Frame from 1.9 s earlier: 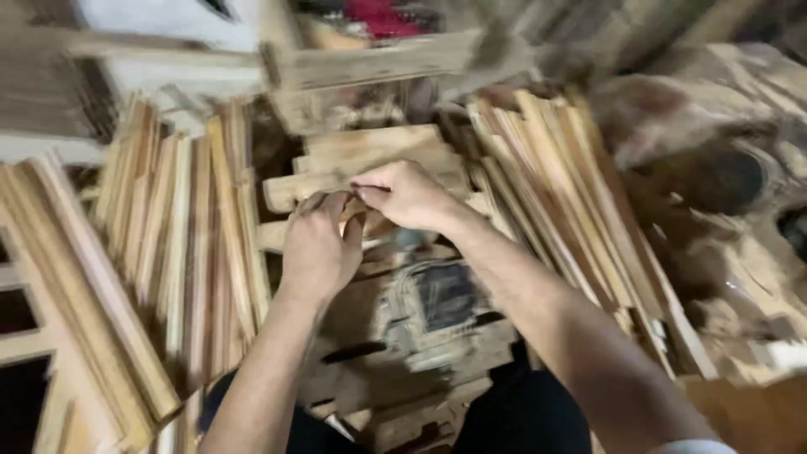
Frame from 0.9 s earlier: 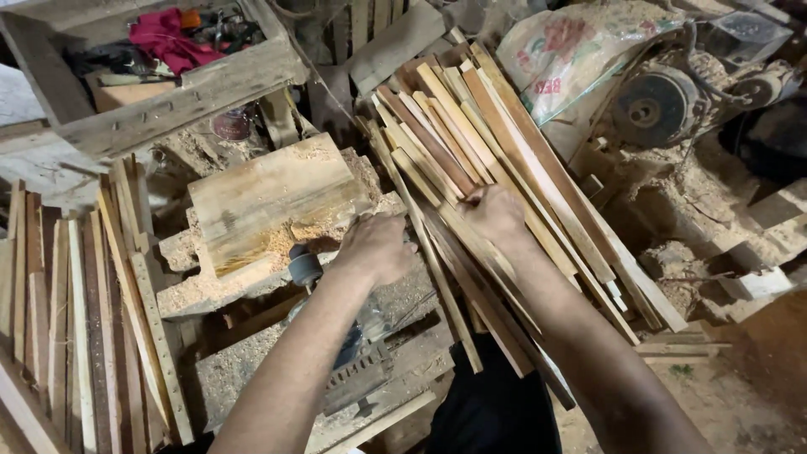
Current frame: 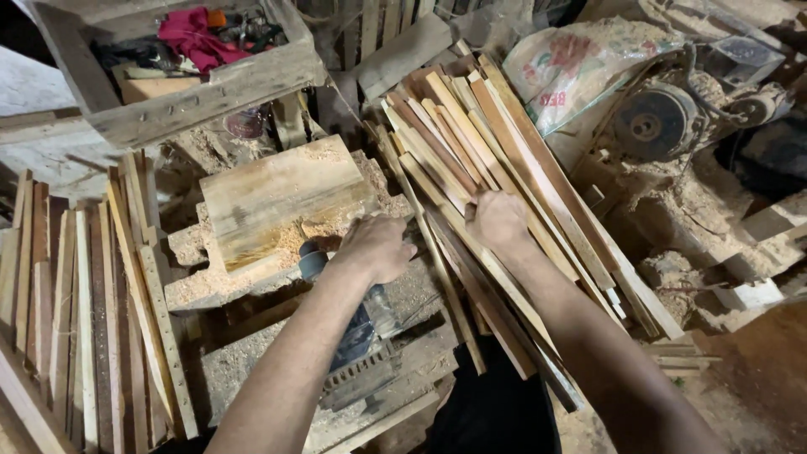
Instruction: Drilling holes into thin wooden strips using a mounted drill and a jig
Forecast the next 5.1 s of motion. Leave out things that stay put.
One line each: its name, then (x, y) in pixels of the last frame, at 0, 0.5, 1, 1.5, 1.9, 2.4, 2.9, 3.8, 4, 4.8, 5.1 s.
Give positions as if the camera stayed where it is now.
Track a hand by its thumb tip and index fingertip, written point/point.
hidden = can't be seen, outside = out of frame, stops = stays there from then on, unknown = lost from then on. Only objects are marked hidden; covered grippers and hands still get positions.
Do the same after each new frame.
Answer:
thin light tan wooden strip: (473, 241) (467, 238) (469, 235) (462, 232) (385, 197) (326, 189) (359, 181) (372, 178) stops
left hand: (411, 255)/(403, 243) (409, 252)/(401, 241) (408, 252)/(400, 240) (406, 248)/(399, 235) (317, 201)/(279, 178) (208, 252)/(200, 242) (260, 233)/(260, 226) (279, 229)/(278, 221) (280, 228)/(276, 217) stops
right hand: (472, 213)/(480, 211) (461, 222)/(472, 223) (457, 228)/(469, 227) (443, 234)/(444, 224) (420, 212)/(411, 202) (349, 184)/(341, 174) (329, 201)/(324, 193) (308, 210)/(309, 201) (310, 209)/(312, 201) (316, 207)/(318, 197) (317, 210)/(321, 199)

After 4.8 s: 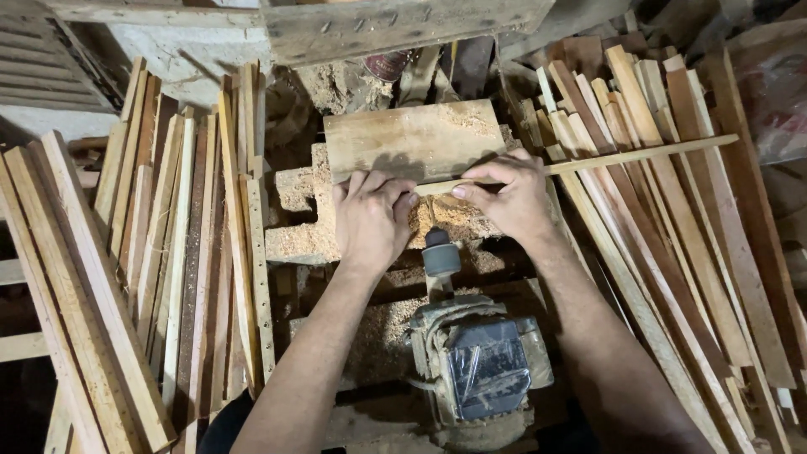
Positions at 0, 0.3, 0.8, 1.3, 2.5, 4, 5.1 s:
thin light tan wooden strip: (542, 170) (541, 170) (547, 168) (546, 169) (535, 173) (525, 179) (497, 175)
left hand: (413, 198)/(411, 190) (410, 199)/(408, 190) (414, 200)/(412, 191) (412, 200)/(412, 194) (405, 203)/(405, 195) (398, 205)/(400, 197) (368, 206)/(369, 196)

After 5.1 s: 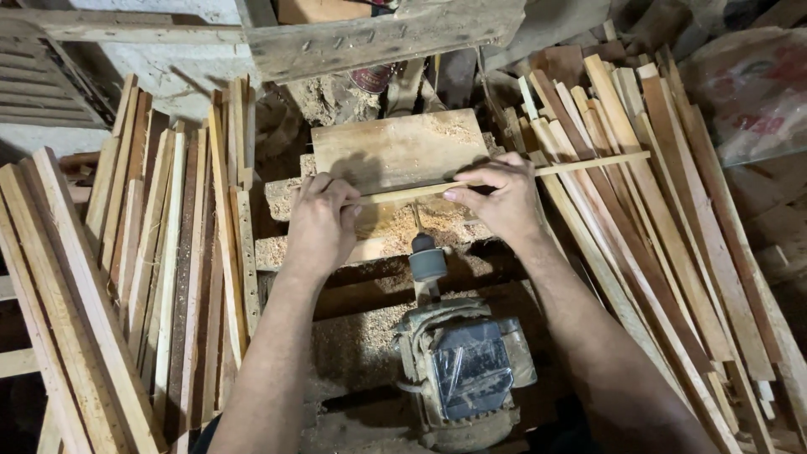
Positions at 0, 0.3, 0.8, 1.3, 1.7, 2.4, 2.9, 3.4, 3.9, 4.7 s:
thin light tan wooden strip: (479, 182) (479, 182) (480, 182) (474, 181) (481, 180) (499, 180) (484, 182) (466, 189) (448, 190) (445, 195)
left hand: (355, 214)/(356, 204) (369, 215)/(368, 201) (365, 211)/(369, 196) (352, 213)/(354, 194) (366, 208)/(365, 200) (384, 210)/(384, 200) (369, 207)/(373, 198) (382, 210)/(383, 198) (382, 206)/(383, 197) (378, 210)/(378, 204)

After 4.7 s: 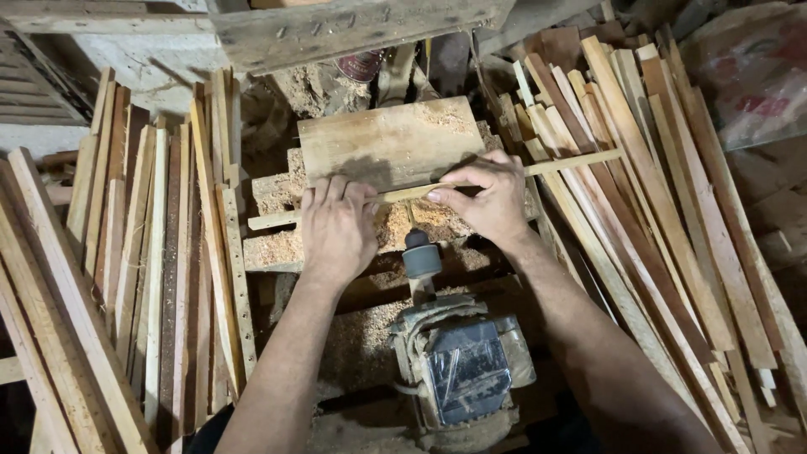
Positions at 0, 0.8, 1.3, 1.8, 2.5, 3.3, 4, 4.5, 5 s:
thin light tan wooden strip: (438, 188) (419, 190) (409, 188) (399, 192) (385, 192) (374, 194) (363, 202) (344, 203) (342, 207)

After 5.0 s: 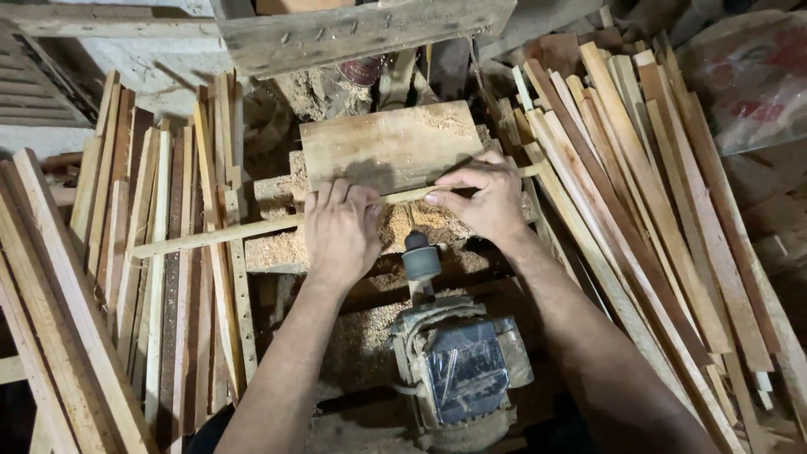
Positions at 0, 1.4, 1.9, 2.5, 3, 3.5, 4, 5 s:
thin light tan wooden strip: (343, 209) (316, 208) (323, 207) (312, 211) (268, 212) (255, 227) (250, 232) (224, 234)
right hand: (430, 196)/(441, 186) (435, 191)/(448, 173) (436, 190)/(444, 182) (436, 190)/(449, 176) (432, 194)/(435, 184) (435, 196)/(435, 185) (437, 196)/(435, 186) (420, 202)/(417, 193)

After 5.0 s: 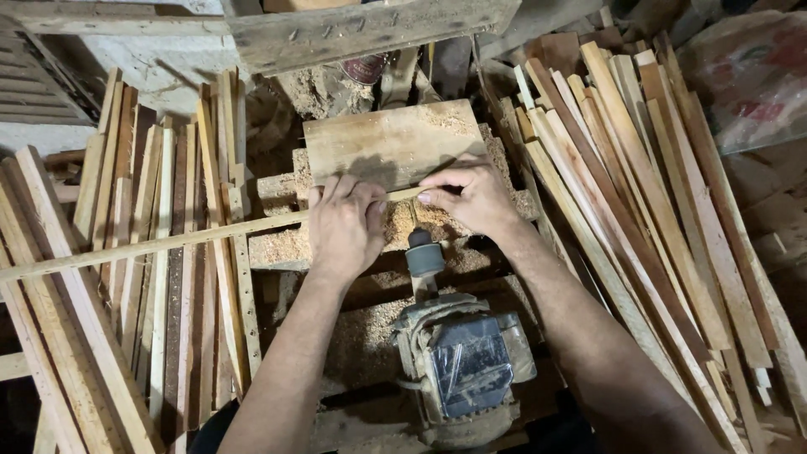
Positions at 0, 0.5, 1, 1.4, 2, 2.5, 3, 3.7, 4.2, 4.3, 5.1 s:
thin light tan wooden strip: (230, 231) (215, 232) (215, 236) (211, 232) (285, 249) (169, 361) outside outside outside outside hidden
left hand: (380, 207)/(380, 200) (371, 205)/(376, 195) (385, 205)/(388, 198) (385, 207)/(388, 199) (257, 268)/(249, 258) (195, 392)/(201, 355) (126, 452)/(122, 452) (125, 407)/(120, 401) (192, 407)/(175, 402) (199, 407)/(181, 396) (628, 305)/(609, 267)
right hand: (424, 199)/(421, 191) (421, 196)/(420, 184) (421, 202)/(421, 189) (421, 205)/(421, 193) (482, 137)/(482, 135) (169, 370)/(207, 334) (54, 323)/(91, 296) (57, 374)/(67, 338) (112, 402)/(116, 378) (118, 420)/(130, 385) (668, 244)/(677, 230)

